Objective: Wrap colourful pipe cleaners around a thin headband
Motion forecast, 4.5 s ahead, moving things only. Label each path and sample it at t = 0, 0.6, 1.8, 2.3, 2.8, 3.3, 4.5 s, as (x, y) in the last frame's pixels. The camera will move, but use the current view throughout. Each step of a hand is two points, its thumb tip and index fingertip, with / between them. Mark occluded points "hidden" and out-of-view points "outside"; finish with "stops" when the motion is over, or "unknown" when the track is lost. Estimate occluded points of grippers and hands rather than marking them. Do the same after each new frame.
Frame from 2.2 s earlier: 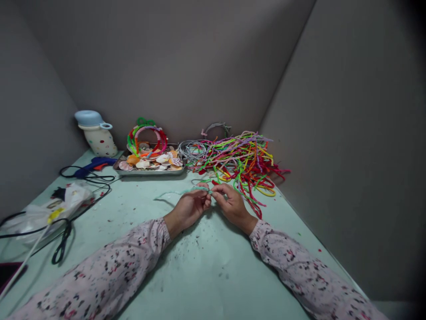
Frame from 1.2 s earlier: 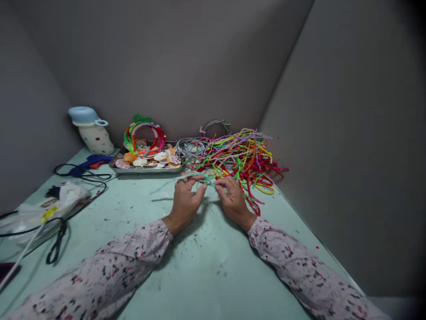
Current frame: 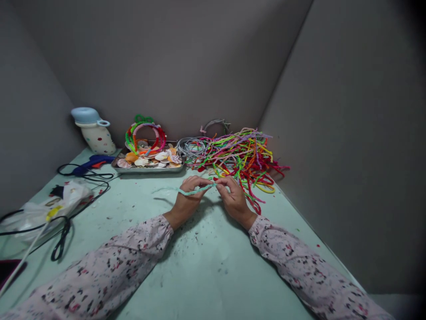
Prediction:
mint green pipe cleaner: (204, 188) (203, 191) (205, 191) (205, 198) (204, 204) (205, 207) (204, 208)
left hand: (212, 187)/(214, 185) (211, 189)/(214, 185) (207, 181)/(209, 186) (213, 186)/(206, 196) (213, 186)/(208, 194) (212, 188)/(209, 194) (213, 189)/(211, 192)

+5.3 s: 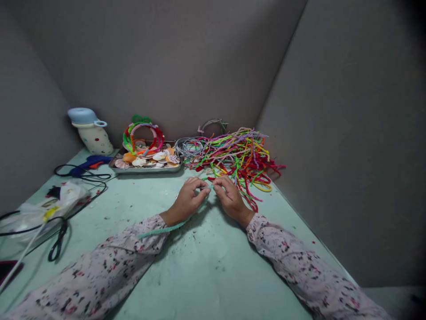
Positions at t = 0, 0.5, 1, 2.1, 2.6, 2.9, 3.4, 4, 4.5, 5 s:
mint green pipe cleaner: (202, 207) (200, 207) (209, 188) (210, 185) (211, 185) (211, 186) (210, 186) (210, 186) (207, 184) (206, 182)
left hand: (210, 189)/(209, 192) (209, 189)/(208, 190) (209, 188)/(208, 187) (208, 188)/(210, 186) (208, 188)/(210, 186) (208, 189)/(209, 186) (208, 188)/(209, 187) (207, 188)/(207, 188) (207, 188)/(204, 181) (208, 184)/(206, 192)

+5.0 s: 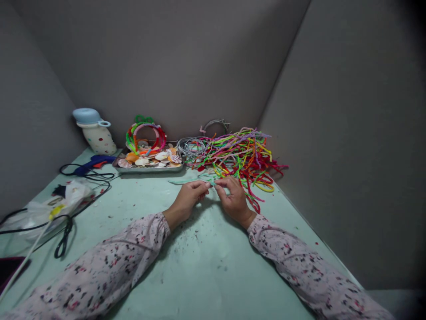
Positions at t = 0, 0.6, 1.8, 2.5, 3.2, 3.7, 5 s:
mint green pipe cleaner: (208, 181) (207, 182) (207, 181) (207, 180) (207, 179) (209, 178) (204, 196)
left hand: (210, 184)/(208, 192) (209, 184)/(207, 189) (209, 184)/(206, 187) (209, 184)/(207, 187) (209, 184)/(207, 185) (209, 182)/(208, 185) (206, 185)/(211, 184)

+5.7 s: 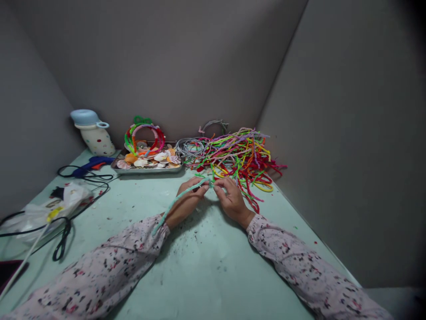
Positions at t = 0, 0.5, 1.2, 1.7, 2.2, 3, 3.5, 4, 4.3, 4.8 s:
mint green pipe cleaner: (197, 186) (201, 200) (203, 207) (202, 202) (203, 211) (205, 211) (205, 214) (204, 211) (205, 211) (202, 205)
left hand: (209, 186)/(211, 186) (209, 187)/(211, 185) (208, 188)/(210, 185) (208, 188)/(211, 183) (206, 188)/(211, 187) (204, 191)/(209, 192) (209, 184)/(204, 196) (210, 186)/(207, 194) stops

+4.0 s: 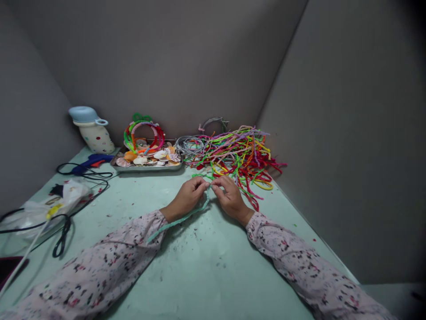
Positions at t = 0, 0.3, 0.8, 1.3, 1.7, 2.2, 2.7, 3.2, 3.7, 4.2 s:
mint green pipe cleaner: (204, 208) (204, 208) (201, 203) (204, 200) (211, 188) (211, 184) stops

